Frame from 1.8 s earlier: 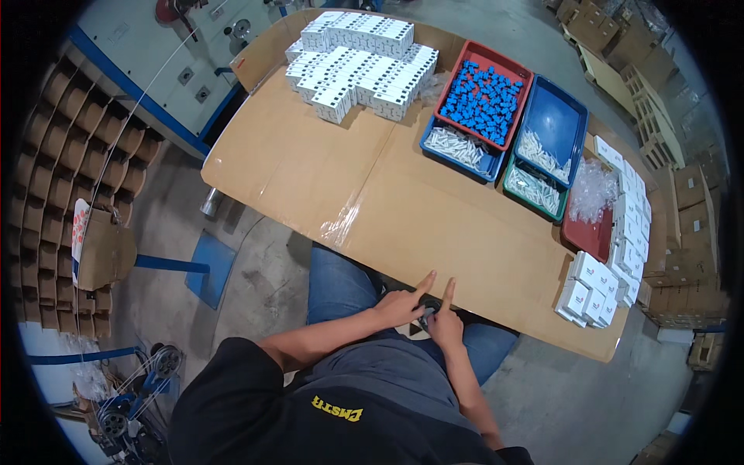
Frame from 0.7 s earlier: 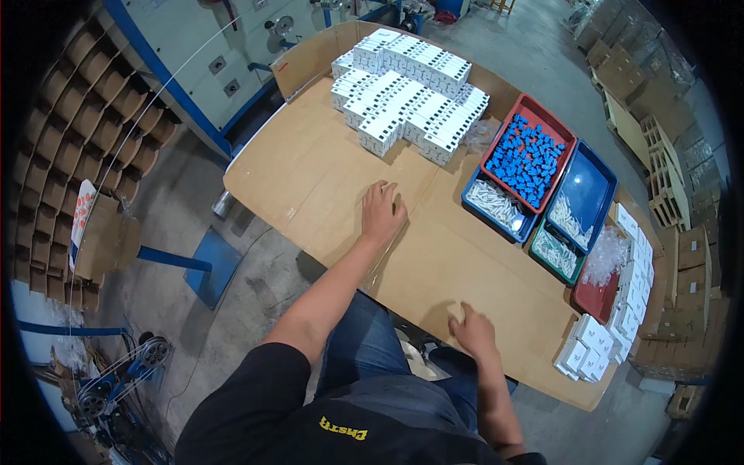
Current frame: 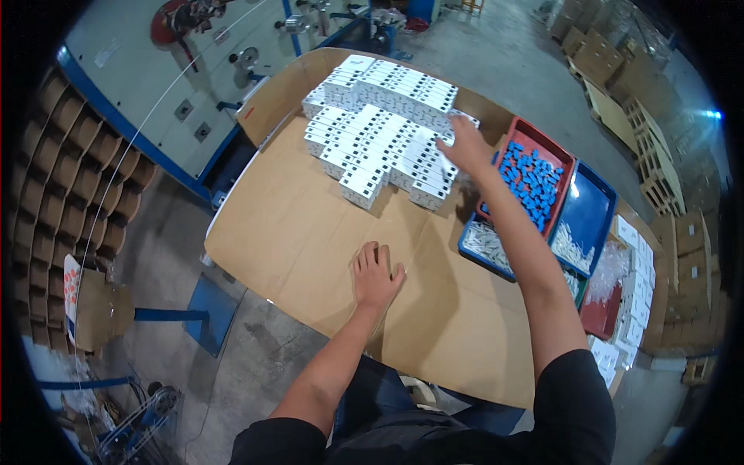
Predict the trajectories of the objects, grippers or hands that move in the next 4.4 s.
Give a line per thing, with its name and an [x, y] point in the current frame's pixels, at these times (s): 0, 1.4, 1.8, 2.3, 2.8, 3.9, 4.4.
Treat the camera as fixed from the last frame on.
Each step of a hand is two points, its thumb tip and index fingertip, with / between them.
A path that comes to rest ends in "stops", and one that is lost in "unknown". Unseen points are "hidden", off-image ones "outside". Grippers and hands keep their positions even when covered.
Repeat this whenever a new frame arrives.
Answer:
bunch of white boxes: [439, 102] [442, 101] [448, 217] [429, 296] [423, 287] [421, 303] [421, 303]
white square lid with logo: hidden hidden hidden hidden hidden [488, 371] [516, 347]
left hand: [398, 266]/[384, 249] [400, 266]/[385, 248] [392, 263]/[380, 248] [420, 275]/[415, 279] [417, 276]/[399, 258] [489, 356]/[498, 357] [468, 358]/[487, 358]
right hand: [435, 141]/[445, 119] [440, 110]/[444, 71] [437, 233]/[478, 185] [412, 322]/[465, 283] [435, 289]/[451, 280] [480, 385]/[497, 356] [520, 355]/[521, 338]

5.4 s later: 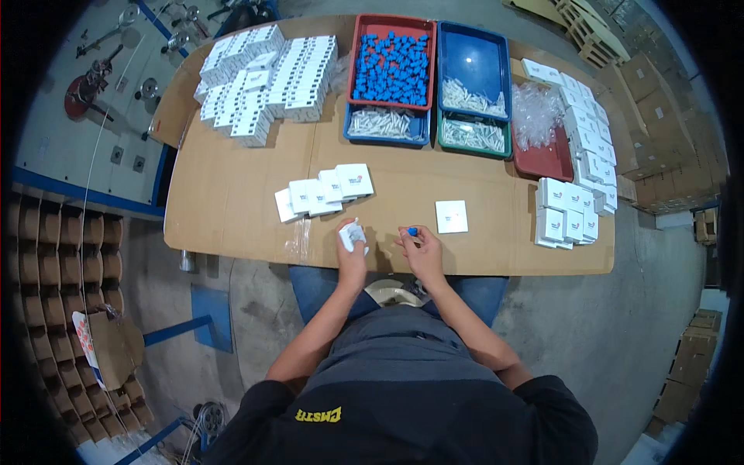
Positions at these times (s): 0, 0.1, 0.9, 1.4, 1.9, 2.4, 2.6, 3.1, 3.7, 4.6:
white plastic box base: [352, 238] [359, 243] [375, 234] [374, 224] [378, 220] stops
white plastic box base: [353, 181] [353, 181] [353, 181] [345, 176] [363, 245] [381, 251] [383, 250] [395, 247] [386, 243] [365, 240]
white square lid with logo: hidden hidden hidden hidden [364, 243] [386, 250] [387, 250] [458, 225] [474, 235] [474, 235]
small blue connector: hidden hidden hidden hidden hidden hidden hidden [408, 235] [401, 231] [392, 228]
small clear bag of screws: hidden hidden [386, 230] [404, 199] stops
left hand: [367, 245]/[362, 223] [365, 247]/[360, 224] [363, 218]/[374, 213] [375, 226]/[352, 213] [337, 219]/[369, 228] [368, 232]/[392, 234] [371, 234]/[392, 235] [376, 232]/[400, 227] [390, 255]/[394, 229] [371, 244]/[366, 227]
right hand: [400, 232]/[400, 230] [404, 232]/[406, 228] [391, 229]/[396, 229] [343, 177]/[363, 157] [361, 257]/[357, 223] [372, 265]/[377, 232] [376, 265]/[380, 233] [446, 225]/[457, 213] [394, 236]/[395, 233] [385, 234]/[385, 229]

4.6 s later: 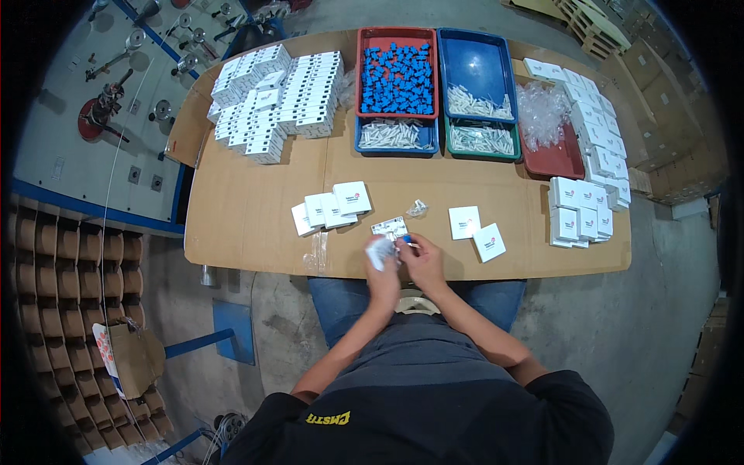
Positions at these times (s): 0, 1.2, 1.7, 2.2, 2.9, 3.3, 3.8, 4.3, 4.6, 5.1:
white plastic box base: [381, 251] [365, 248] [364, 239] [355, 241] stops
white plastic box base: [351, 198] [351, 198] [348, 190] [392, 252] [406, 255] [396, 250] [389, 253] [375, 255] [381, 244] [379, 227]
white square lid with logo: hidden hidden hidden [395, 250] [418, 245] [450, 218] [460, 209] stops
small blue connector: hidden hidden hidden hidden hidden [404, 236] [402, 239] [430, 229] hidden hidden
left hand: [387, 255]/[381, 238] [346, 238]/[359, 229] [357, 242]/[338, 241] [372, 229]/[404, 234] [393, 241]/[415, 239] [397, 250]/[400, 226] [400, 259]/[397, 237] [378, 256]/[371, 230] [371, 239]/[376, 222] [375, 215]/[380, 207]
right hand: [400, 245]/[400, 240] [424, 222]/[426, 219] [341, 199]/[358, 173] [385, 265]/[383, 231] [406, 254]/[407, 228] [438, 218]/[451, 197] [397, 246]/[400, 240] [425, 226]/[429, 222] [403, 190]/[403, 186] [428, 225]/[432, 229]

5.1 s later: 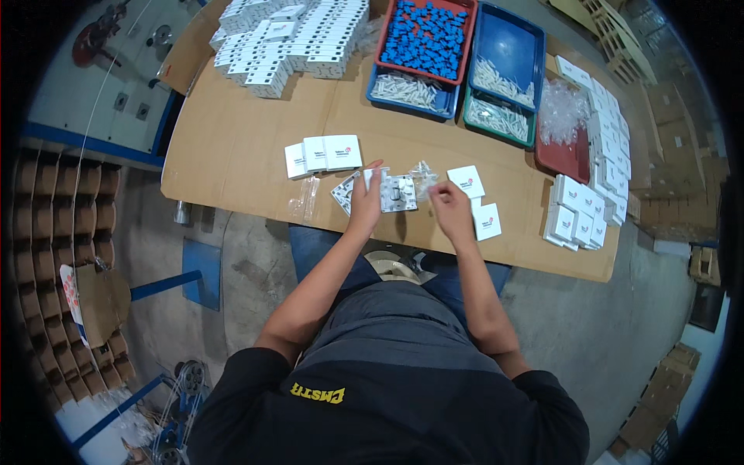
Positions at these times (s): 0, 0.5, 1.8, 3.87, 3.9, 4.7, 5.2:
white plastic box base: [378, 183] [393, 159] stops
white square lid with logo: hidden hidden hidden [410, 218] [413, 220] [426, 222] [480, 198]
left hand: [376, 170]/[382, 163] [333, 171]/[317, 156] [295, 182]/[276, 181] [400, 197]/[420, 203] [403, 198]/[424, 205] [406, 209]/[425, 213] [408, 217]/[420, 203]
right hand: [428, 191]/[431, 196] [443, 162]/[443, 160] [294, 20]/[293, 2] [399, 225]/[408, 194] [400, 226]/[411, 194] [413, 229]/[420, 204] [467, 199]/[486, 184]

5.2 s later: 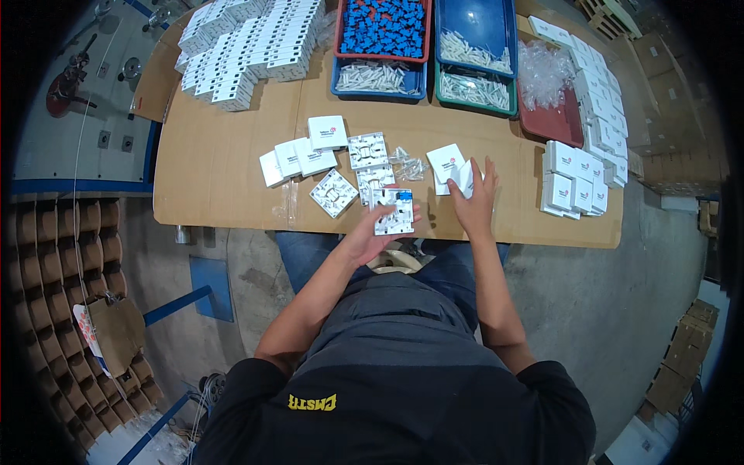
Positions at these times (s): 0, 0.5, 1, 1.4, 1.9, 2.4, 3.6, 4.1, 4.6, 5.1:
white plastic box base: [393, 212] [386, 209] [361, 203] [367, 199] [361, 202] [348, 205] [413, 162] [410, 155] stops
white plastic box base: [327, 133] [327, 133] [327, 133] [327, 133] [327, 133] [327, 133] [327, 133] [320, 133] [354, 217] [372, 223]
white square lid with logo: hidden hidden hidden hidden hidden hidden hidden hidden [353, 216] [372, 222]
small blue connector: [403, 196] [401, 196] [424, 193] [424, 147] [424, 147] [424, 147] hidden hidden hidden hidden
left hand: [391, 208]/[403, 191] [395, 217]/[398, 193] [368, 208]/[363, 184] [371, 195]/[370, 175] [353, 187]/[360, 178] [340, 200]/[343, 187] [407, 161]/[395, 148] [378, 207]/[374, 195] [334, 187]/[372, 192] [358, 200]/[382, 200]
right hand: [453, 179]/[471, 161] [396, 200]/[396, 198] [414, 193]/[411, 189] [404, 182]/[411, 167] [373, 203]/[377, 199] [408, 179]/[410, 181] [393, 98]/[393, 95] [311, 132]/[333, 112] [349, 228]/[348, 191] [367, 229]/[367, 198]

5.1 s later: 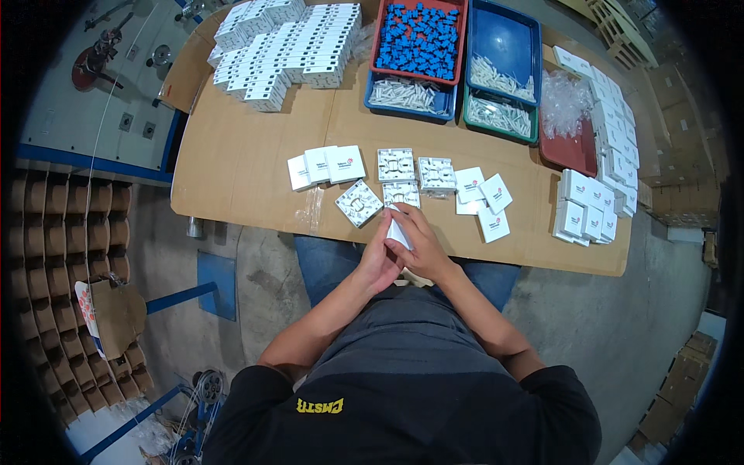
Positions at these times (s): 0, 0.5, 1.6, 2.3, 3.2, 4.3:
white plastic box base: [396, 235] [401, 238] [396, 224] [360, 211] [369, 211] [475, 197]
white square lid with logo: [399, 234] [409, 235] [459, 209] stops
left hand: [383, 213]/[405, 214] [392, 220]/[412, 219] [400, 232]/[405, 204] [365, 213]/[360, 189] [360, 200]/[367, 189] [344, 185]/[330, 145]
right hand: [390, 241]/[392, 211] [401, 238]/[401, 213] [411, 215]/[419, 205] [418, 204]/[424, 201] [411, 214]/[413, 212] [460, 206]/[481, 187]

